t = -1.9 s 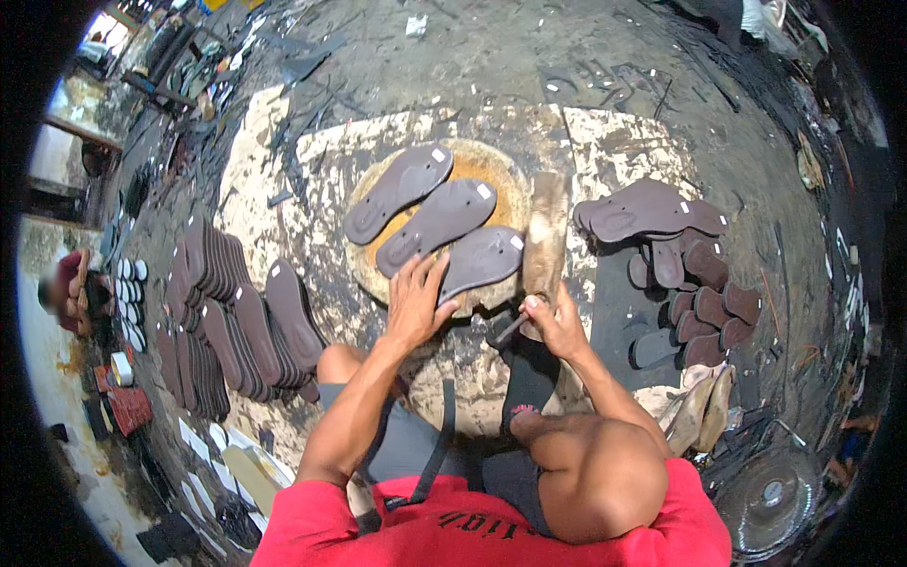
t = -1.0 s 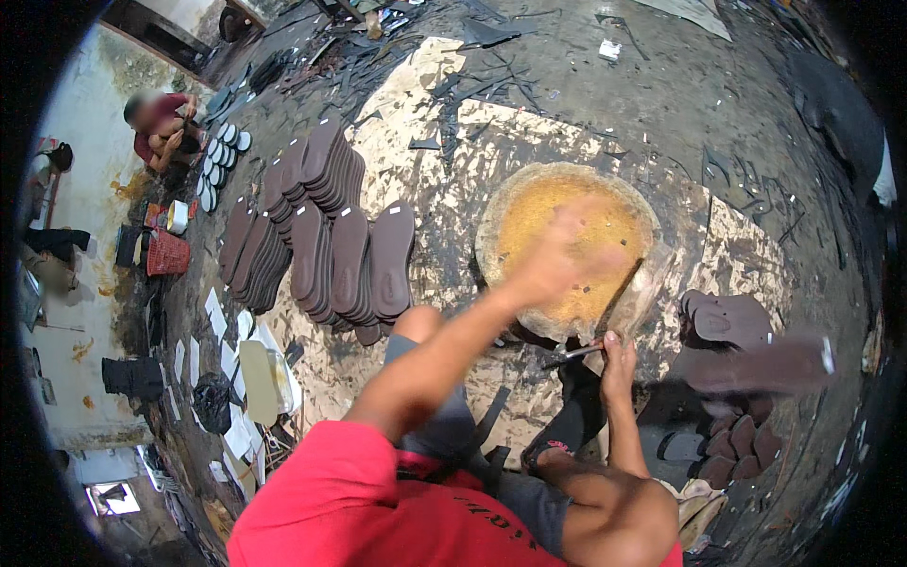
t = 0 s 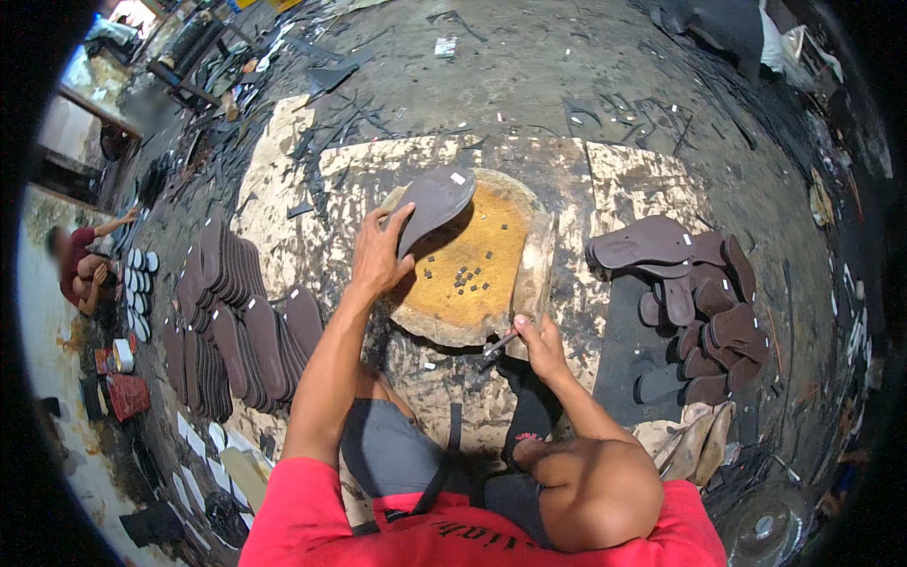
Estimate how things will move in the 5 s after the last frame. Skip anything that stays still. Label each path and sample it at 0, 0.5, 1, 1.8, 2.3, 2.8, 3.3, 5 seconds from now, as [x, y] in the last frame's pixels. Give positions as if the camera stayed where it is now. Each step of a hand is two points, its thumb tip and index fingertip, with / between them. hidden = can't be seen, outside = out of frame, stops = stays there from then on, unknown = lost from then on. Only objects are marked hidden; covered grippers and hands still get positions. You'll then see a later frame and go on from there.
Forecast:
wooden mallet block: [533, 276] [554, 263] [545, 287] [588, 256] [552, 306] [558, 292] [507, 253] [475, 215]
metal hole punch: [500, 343] [519, 338] [500, 309] [499, 274] [515, 287] [468, 220] hidden [378, 240]
brown sandal sole: [431, 207] [486, 293] [474, 314] stops
left hand: [407, 257]/[402, 207] [471, 328]/[468, 289] [508, 311]/[511, 303] [509, 284]/[505, 281] [514, 298]/[512, 289] [475, 224]/[475, 224] [476, 245]/[482, 232] [379, 237]/[385, 236]
right hand: [519, 320]/[518, 316] [539, 310]/[543, 300] [537, 318]/[531, 305] [594, 303]/[585, 293] [563, 337]/[552, 348] [570, 321]/[557, 335] [525, 292]/[540, 297] [489, 234]/[487, 260]

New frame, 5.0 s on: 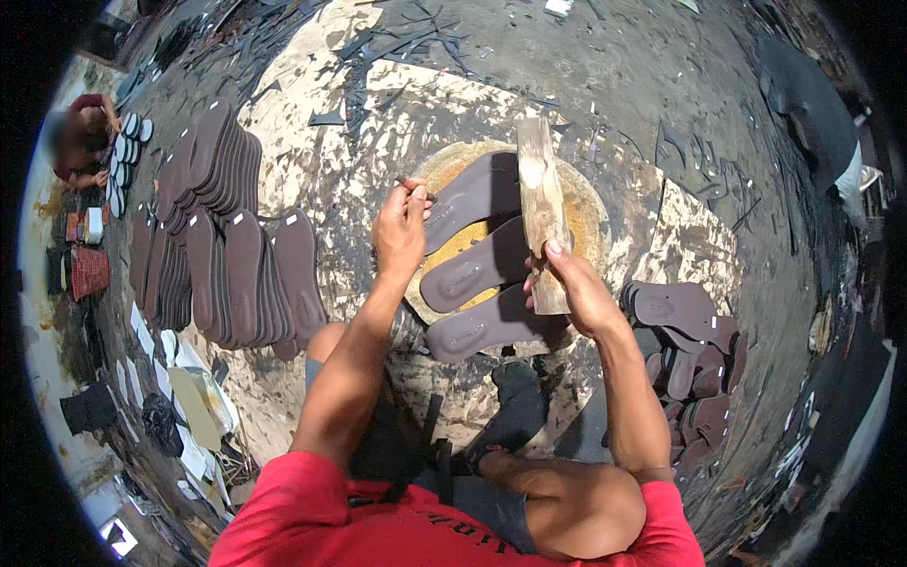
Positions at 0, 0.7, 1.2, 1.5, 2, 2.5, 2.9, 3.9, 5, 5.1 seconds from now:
wooden mallet block: [543, 213] [505, 221] [560, 170] [663, 307] [514, 248] [727, 433] [522, 290] [523, 304] [523, 331] [531, 334]
metal hole punch: [414, 189] [433, 183] [430, 201] [452, 207] [443, 236] [456, 241] [402, 211] hidden [450, 285] [459, 293]
left hand: [418, 188]/[423, 186] [427, 183]/[428, 176] [436, 205]/[437, 206] [442, 224]/[443, 212] [443, 227]/[449, 228] [462, 258]/[460, 249] [423, 215]/[434, 217] [439, 245]/[448, 242] [453, 278]/[459, 279] [468, 296]/[471, 294]
right hand: [552, 243]/[533, 264] [513, 247]/[503, 257] [575, 222]/[543, 241] [546, 285]/[542, 239] [528, 282]/[513, 293] [627, 399]/[607, 330] [533, 326]/[523, 325] [532, 340]/[520, 345] [526, 370]/[521, 364] [534, 371]/[522, 372]

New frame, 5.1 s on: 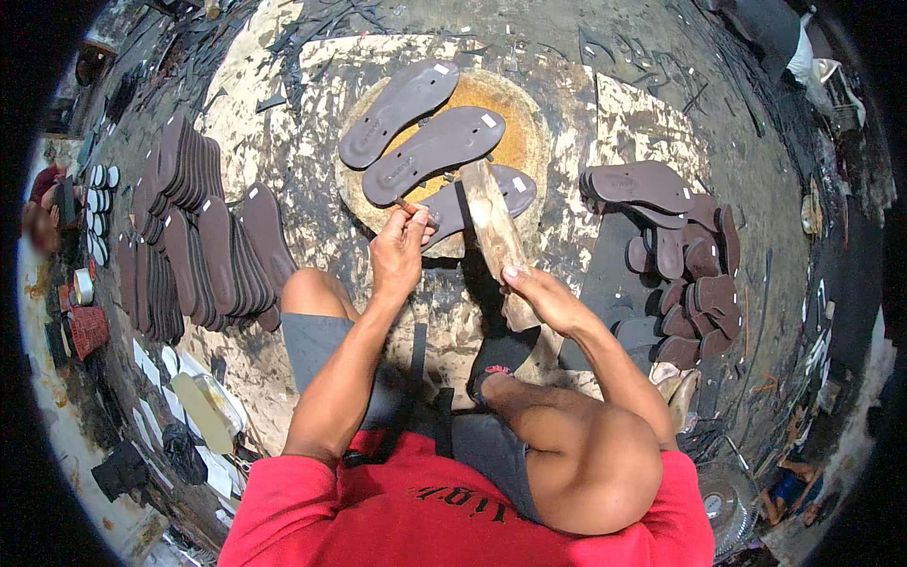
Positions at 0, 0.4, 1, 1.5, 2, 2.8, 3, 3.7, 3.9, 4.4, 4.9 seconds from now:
wooden mallet block: [497, 241] [730, 322] [507, 211] [554, 184] [541, 185] [520, 188] [521, 181] [519, 174] [523, 169] [540, 207] [564, 196]
metal hole punch: [414, 213] [428, 215] [465, 232] [495, 246] [487, 243] [474, 240] [471, 242] [500, 266] [491, 242] [467, 180] [482, 169]
brown sandal sole: [456, 208] [456, 208] [456, 208] [460, 140] [675, 201] hidden hidden hidden hidden hidden hidden
brown sandal sole: hidden hidden [265, 238] [265, 238] [265, 238] [296, 152] [413, 98] [454, 216] stops
left hand: [422, 212]/[426, 213] [435, 231]/[432, 223] [479, 282]/[476, 261] [415, 182]/[416, 129] [534, 208]/[505, 119] [311, 207]/[288, 156] [385, 157]/[393, 103] [501, 295]/[502, 262] [498, 253]/[495, 241] [485, 182]/[491, 186] [489, 170]/[486, 174]
right hand: [510, 275]/[501, 285] [607, 297]/[566, 233] [500, 272]/[507, 249] [532, 225]/[528, 222] [531, 212]/[513, 210] [502, 220]/[495, 225] [504, 221]/[495, 226] [515, 235]/[540, 224] [515, 230]/[545, 207] [524, 247]/[531, 239] [569, 224]/[552, 238]

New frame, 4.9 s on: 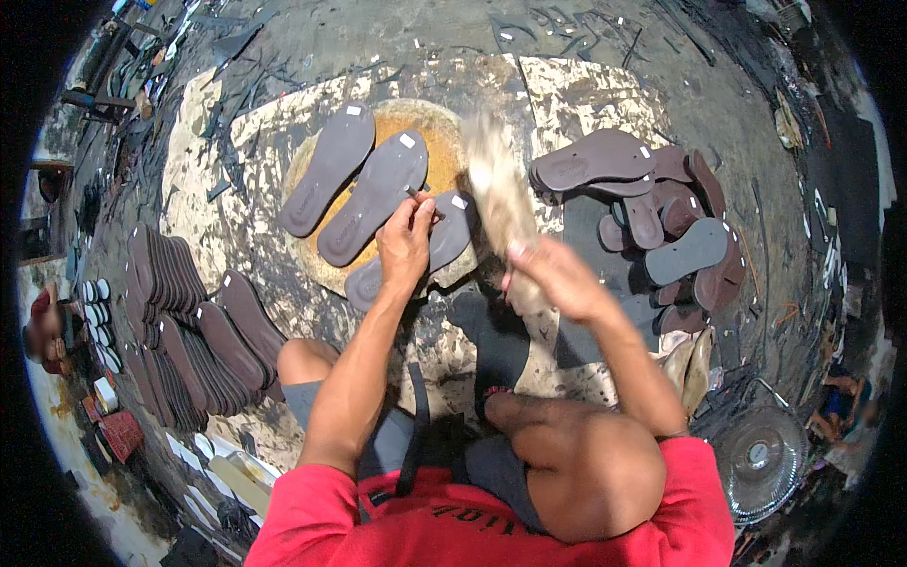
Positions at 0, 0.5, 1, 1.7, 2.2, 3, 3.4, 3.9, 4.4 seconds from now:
wooden mallet block: [503, 210] [501, 220] [498, 211] [447, 176] [436, 149] [404, 146] [369, 117] [372, 174] [347, 105]
metal hole punch: [422, 201] [451, 207] [370, 148] [388, 153] [328, 128] [270, 170] [292, 187] [308, 176] [311, 194]
left hand: [429, 201]/[429, 204] [446, 219]/[442, 211] [378, 147]/[383, 150] [395, 159]/[389, 159] [332, 125]/[338, 128] [270, 161]/[282, 158] [295, 185]/[303, 186] [309, 186]/[308, 179] [318, 198]/[319, 195]
right hand: [513, 239]/[505, 255] [502, 268]/[497, 279] [514, 240]/[504, 262] [462, 191]/[465, 217] [450, 163]/[453, 199] [408, 155]/[414, 186] [381, 136]/[390, 169] [375, 206]/[391, 220] [368, 132]/[373, 171]

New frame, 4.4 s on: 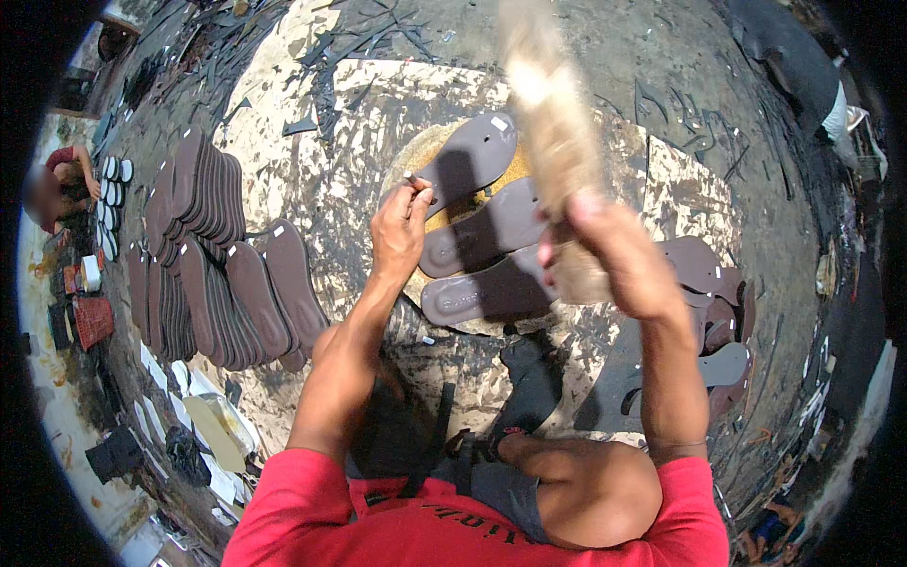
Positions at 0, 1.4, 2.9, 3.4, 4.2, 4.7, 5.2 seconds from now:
wooden mallet block: [556, 149] [514, 242] [563, 277] [519, 295] [717, 476] [525, 312] [622, 297]
metal hole punch: [418, 186] hidden [449, 253] [457, 263] [470, 280] [514, 310] [553, 336]
brown sandal sole: [489, 291] [489, 291] [489, 291] [489, 291] [489, 291] [489, 291] [524, 232]
left hand: [426, 193]/[426, 189] [462, 230]/[458, 216] [459, 264]/[458, 260] [469, 278]/[467, 264] [471, 302]/[468, 292] [495, 334]/[490, 323] [485, 291]/[501, 240]
right hand: [582, 203]/[542, 224] [525, 298]/[519, 303] [581, 315]/[555, 337] [532, 350]/[513, 344] [619, 448]/[621, 361] [525, 362]/[524, 346] [587, 330]/[584, 318]

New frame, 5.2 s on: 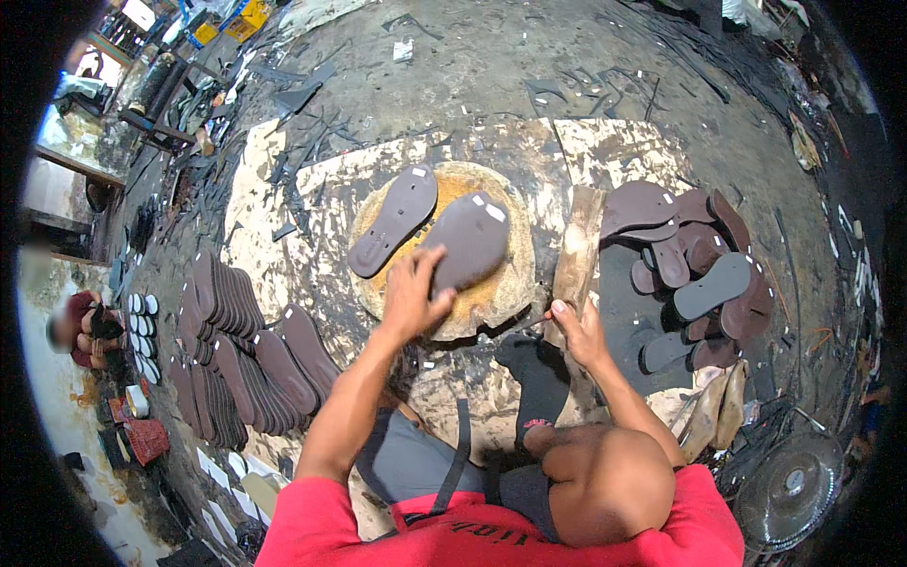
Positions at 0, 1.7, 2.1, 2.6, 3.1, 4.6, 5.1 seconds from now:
wooden mallet block: [575, 262] [541, 270] [544, 244] [534, 273] [539, 292] [541, 217] [612, 245]
metal hole punch: [529, 322] [506, 331] [516, 317] [493, 304] [477, 255] [436, 217] [452, 219]
brown sandal sole: [312, 352] [412, 218] [479, 295] [471, 296] stops
left hand: [454, 305]/[447, 257] [413, 273]/[405, 229] [471, 338]/[463, 300] [496, 305]/[500, 302] [482, 255]/[482, 257] [443, 218]/[442, 220] [456, 232]/[454, 224]
right hand: [554, 304]/[553, 296] [524, 308]/[523, 309] [535, 294]/[538, 284] [529, 301]/[531, 286] [544, 316]/[540, 322] [557, 252]/[543, 269] [505, 247]/[511, 214]

